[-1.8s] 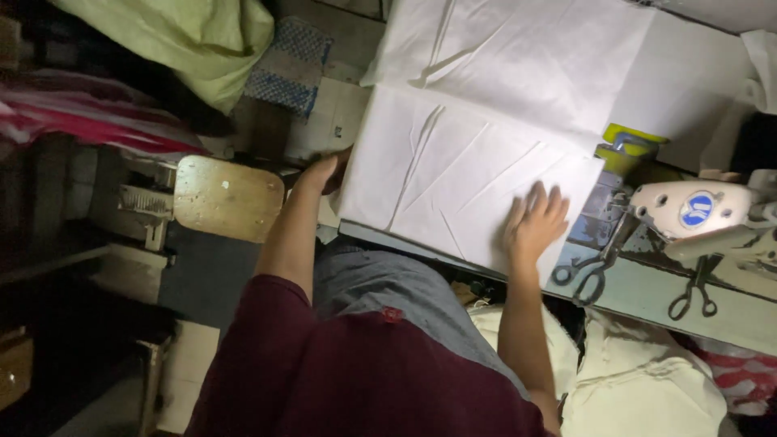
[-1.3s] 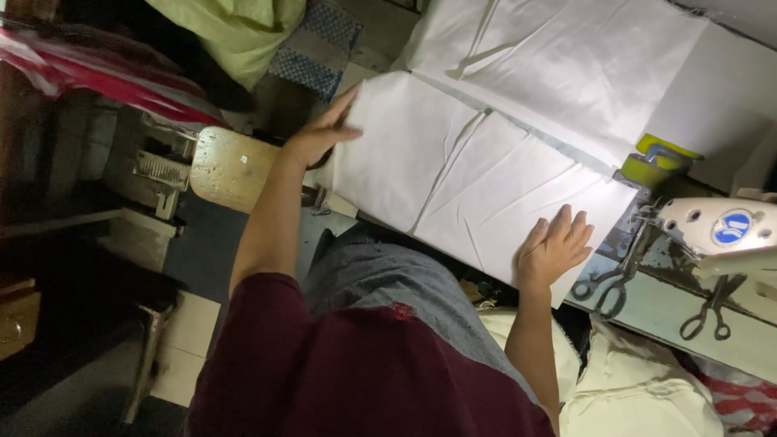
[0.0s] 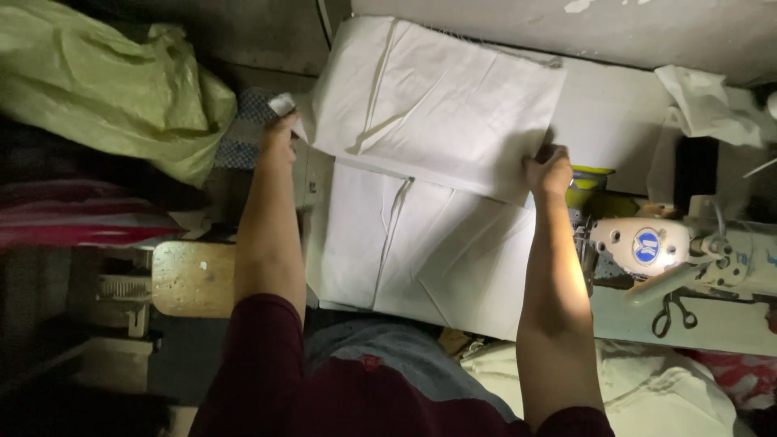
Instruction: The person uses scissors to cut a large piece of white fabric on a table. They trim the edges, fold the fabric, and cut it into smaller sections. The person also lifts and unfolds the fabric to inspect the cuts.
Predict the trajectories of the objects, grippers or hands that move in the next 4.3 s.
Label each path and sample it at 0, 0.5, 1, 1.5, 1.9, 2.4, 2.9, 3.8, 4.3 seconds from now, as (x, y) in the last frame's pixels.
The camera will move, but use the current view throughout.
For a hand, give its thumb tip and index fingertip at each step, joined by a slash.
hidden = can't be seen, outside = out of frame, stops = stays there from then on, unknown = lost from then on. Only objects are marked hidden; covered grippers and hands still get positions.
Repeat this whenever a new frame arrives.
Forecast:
folded white fabric sheet: (443, 107) (440, 112) (460, 180) (437, 277) (441, 263) (434, 262) (444, 265) (445, 235) (459, 245)
large black-handled fabric shears: (588, 261) (588, 261) (588, 261) (588, 261) (588, 261) (588, 261) (588, 261) (576, 293) (577, 303)
left hand: (302, 110)/(289, 117) (402, 196)/(417, 215) (316, 144)/(318, 142) (302, 227)/(289, 188) (296, 246)/(298, 236) (276, 261)/(275, 226) (308, 241)/(318, 230) (417, 253)/(430, 229) (455, 264)/(463, 233)
right hand: (526, 159)/(545, 153) (530, 118)/(544, 93) (573, 259)/(592, 216) (571, 341)/(577, 306) (532, 311)/(528, 293) (542, 320)/(543, 299) (547, 317)/(548, 296) (567, 327)/(585, 327) (550, 348)/(575, 348)

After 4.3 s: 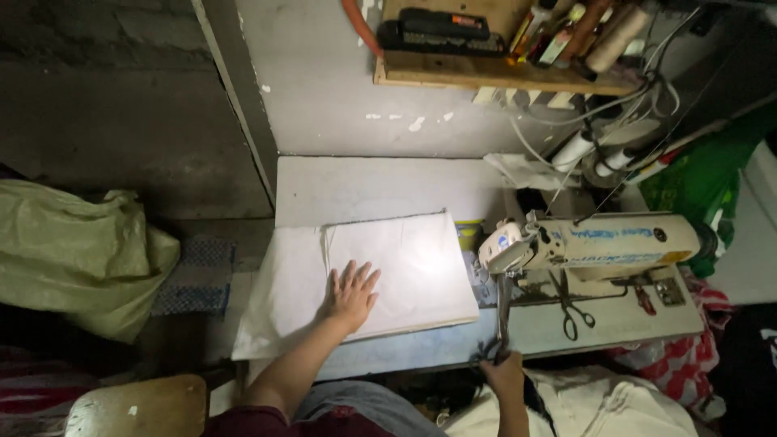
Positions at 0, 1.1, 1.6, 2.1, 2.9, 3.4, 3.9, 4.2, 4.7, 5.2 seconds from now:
folded white fabric sheet: (376, 279) (371, 270) (364, 274) (363, 275) (364, 275) (364, 277) (365, 277) (365, 277) (378, 257) (374, 257)
large black-handled fabric shears: (501, 330) (440, 325) (437, 326) (437, 326) (439, 326) (440, 326) (440, 326) (439, 326) (422, 333) (428, 355)
left hand: (377, 296)/(378, 270) (373, 307)/(378, 286) (372, 307)/(379, 287) (372, 307)/(379, 287) (371, 305)/(378, 286) (371, 306)/(379, 286) (371, 306)/(379, 287) (372, 304)/(379, 284) (394, 286)/(396, 265) (323, 308)/(334, 299)
right hand: (482, 361)/(504, 358) (425, 347)/(428, 363) (420, 348)/(424, 364) (420, 348)/(427, 365) (423, 347)/(428, 364) (424, 349)/(426, 361) (424, 349)/(427, 364) (422, 351)/(425, 367) (405, 371)/(411, 378) (434, 381)/(425, 384)

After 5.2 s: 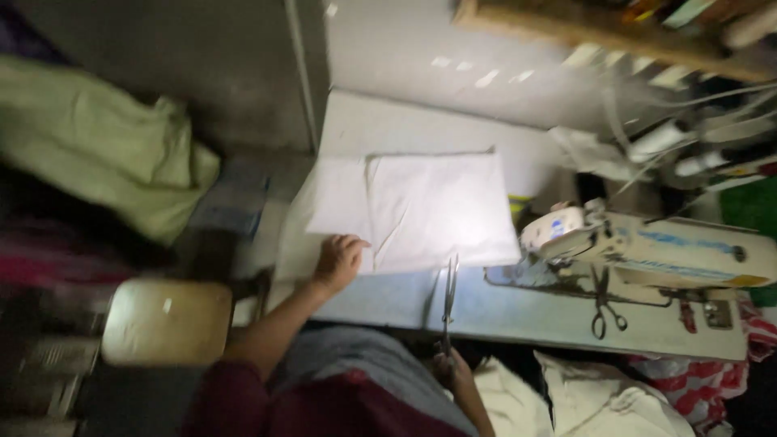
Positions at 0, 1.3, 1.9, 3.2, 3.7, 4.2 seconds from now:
white fabric offcut: hidden hidden hidden (312, 211) (313, 205) (351, 253)
large black-handled fabric shears: (447, 318) (374, 301) (369, 286) (363, 226) (392, 212) (474, 318)
left hand: (356, 253)/(368, 246) (361, 263)/(357, 270) (361, 264)/(358, 270) (350, 266)/(344, 268) (320, 247)/(321, 237) (383, 255)/(386, 249)
right hand: (448, 344)/(438, 345) (374, 331)/(370, 332) (363, 307)/(365, 322) (360, 234)/(361, 250) (386, 243)/(392, 257) (457, 339)/(460, 359)

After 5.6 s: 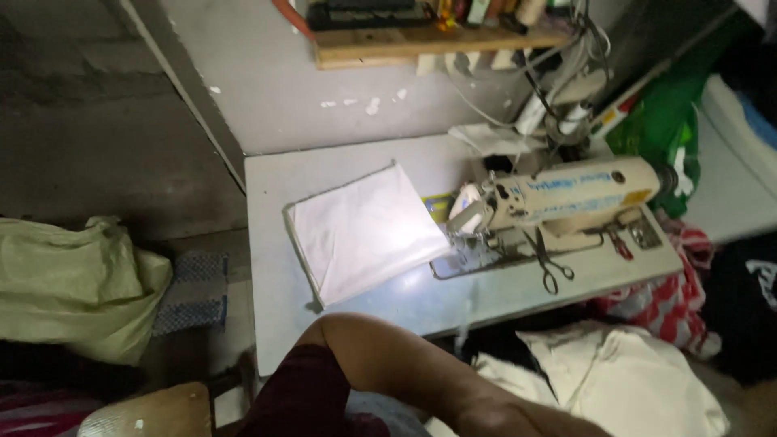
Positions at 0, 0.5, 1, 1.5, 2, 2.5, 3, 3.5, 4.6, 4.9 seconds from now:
folded white fabric sheet: (367, 233) (367, 233) (367, 233) (362, 238) (344, 273) stops
large black-handled fabric shears: hidden hidden (419, 336) (423, 325) (421, 316) (436, 312) (440, 305) stops

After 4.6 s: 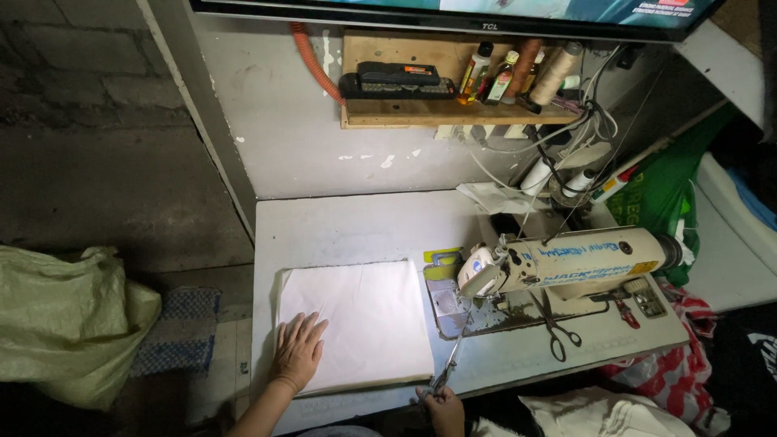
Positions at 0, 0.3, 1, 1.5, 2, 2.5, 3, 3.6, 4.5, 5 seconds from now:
left hand: (321, 342)/(327, 323) (316, 338)/(315, 315) (322, 341)/(311, 322) (304, 337)/(312, 323) (310, 334)/(311, 323) (297, 336)/(310, 323) (307, 335)/(311, 323) (309, 335)/(311, 324) (307, 334)/(310, 324) (299, 331)/(304, 319)

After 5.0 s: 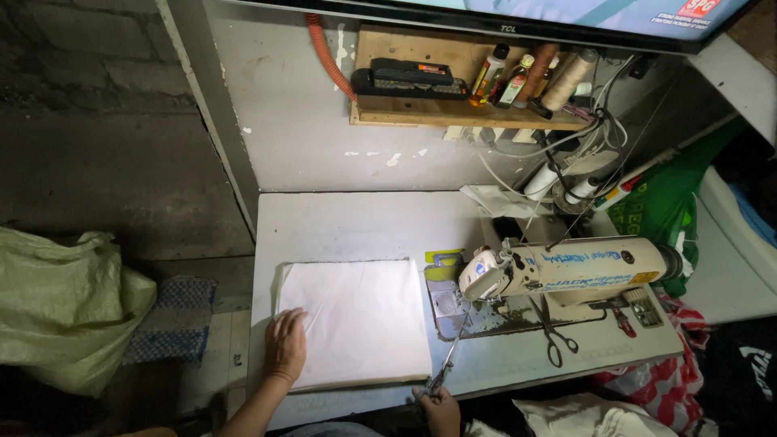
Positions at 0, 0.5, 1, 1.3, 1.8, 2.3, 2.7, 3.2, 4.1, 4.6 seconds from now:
large black-handled fabric shears: (446, 364) (444, 365) (445, 365) (445, 367) (446, 367) (446, 367) (446, 367) (446, 367) (447, 372) (452, 391)
left hand: (298, 325)/(304, 314) (318, 315)/(333, 307) (352, 334)/(357, 317) (353, 333)/(357, 315) (353, 334)/(357, 315) (353, 334)/(358, 316) (353, 333)/(358, 315) (354, 333)/(357, 316) (352, 335)/(355, 316) (395, 379)/(401, 361)
right hand: (415, 389)/(438, 404) (415, 389)/(435, 403) (415, 389)/(435, 404) (416, 389)/(438, 404) (417, 390)/(439, 405) (417, 389)/(439, 404) (417, 389)/(441, 405) (417, 390)/(443, 405) (420, 393)/(427, 401) (435, 419)/(440, 430)

